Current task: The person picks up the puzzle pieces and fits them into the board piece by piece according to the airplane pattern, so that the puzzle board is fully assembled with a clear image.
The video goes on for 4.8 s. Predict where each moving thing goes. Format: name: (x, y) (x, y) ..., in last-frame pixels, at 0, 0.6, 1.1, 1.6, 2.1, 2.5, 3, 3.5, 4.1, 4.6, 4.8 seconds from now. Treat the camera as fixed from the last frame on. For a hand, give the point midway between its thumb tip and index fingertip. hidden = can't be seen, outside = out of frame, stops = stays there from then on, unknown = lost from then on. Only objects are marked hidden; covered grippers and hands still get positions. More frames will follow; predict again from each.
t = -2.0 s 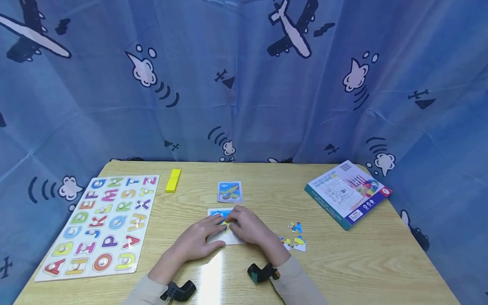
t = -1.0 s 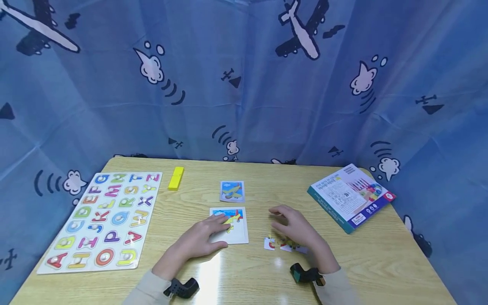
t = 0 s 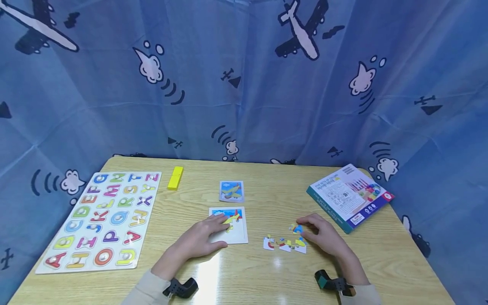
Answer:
blue and yellow puzzle piece: (297, 229) (297, 227) (286, 225) (255, 225) (239, 223) stops
right hand: (306, 226) (307, 226) (296, 225) (266, 224) (249, 222) stops

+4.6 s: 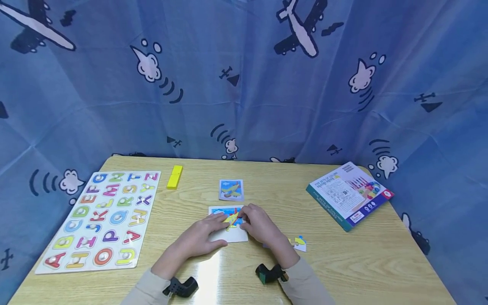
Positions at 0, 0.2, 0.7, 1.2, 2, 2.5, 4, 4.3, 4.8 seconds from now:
white and red corner puzzle piece: (267, 244) (267, 244) (267, 244) (267, 244) (269, 242) (269, 241) (235, 230) (224, 233) (216, 234)
right hand: (248, 221) (248, 222) (248, 222) (253, 223) (279, 241) (278, 242) (245, 229) (234, 232) (227, 234)

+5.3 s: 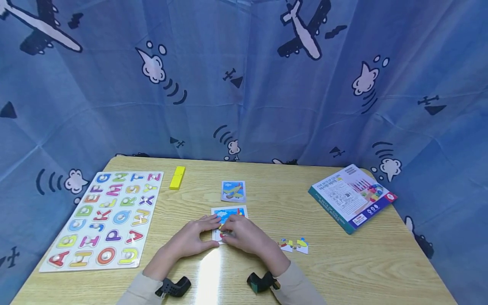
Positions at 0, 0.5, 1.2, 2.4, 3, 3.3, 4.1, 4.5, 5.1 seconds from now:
yellow, red and white edge puzzle piece: (287, 245) (287, 245) (287, 245) hidden (286, 244) (287, 244) (282, 240) (264, 236) (239, 234)
right hand: (230, 235) (230, 234) (229, 235) (267, 227) (291, 242) (295, 245) (290, 240) (273, 236) (250, 233)

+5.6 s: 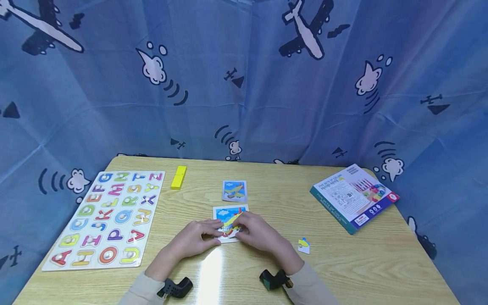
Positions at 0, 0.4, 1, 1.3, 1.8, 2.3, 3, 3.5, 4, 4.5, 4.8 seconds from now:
left hand: (231, 237) (231, 237) (231, 238) (231, 238) (231, 238) (231, 238) (242, 239) stops
right hand: (242, 230) (242, 231) (242, 231) (242, 231) (243, 232) (245, 232) (247, 231) (279, 227) (309, 245) stops

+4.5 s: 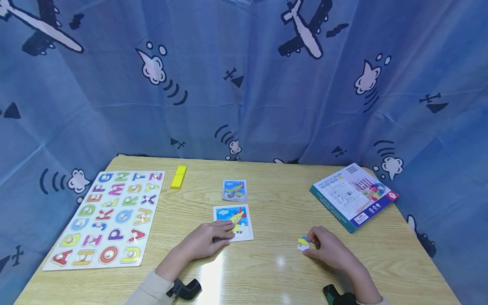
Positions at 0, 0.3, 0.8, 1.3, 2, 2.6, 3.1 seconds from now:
yellow, white and blue corner puzzle piece: (303, 243) (302, 241) (292, 235) (268, 226) (244, 231) stops
right hand: (313, 246) (312, 243) (302, 236) (278, 227) (255, 229) stops

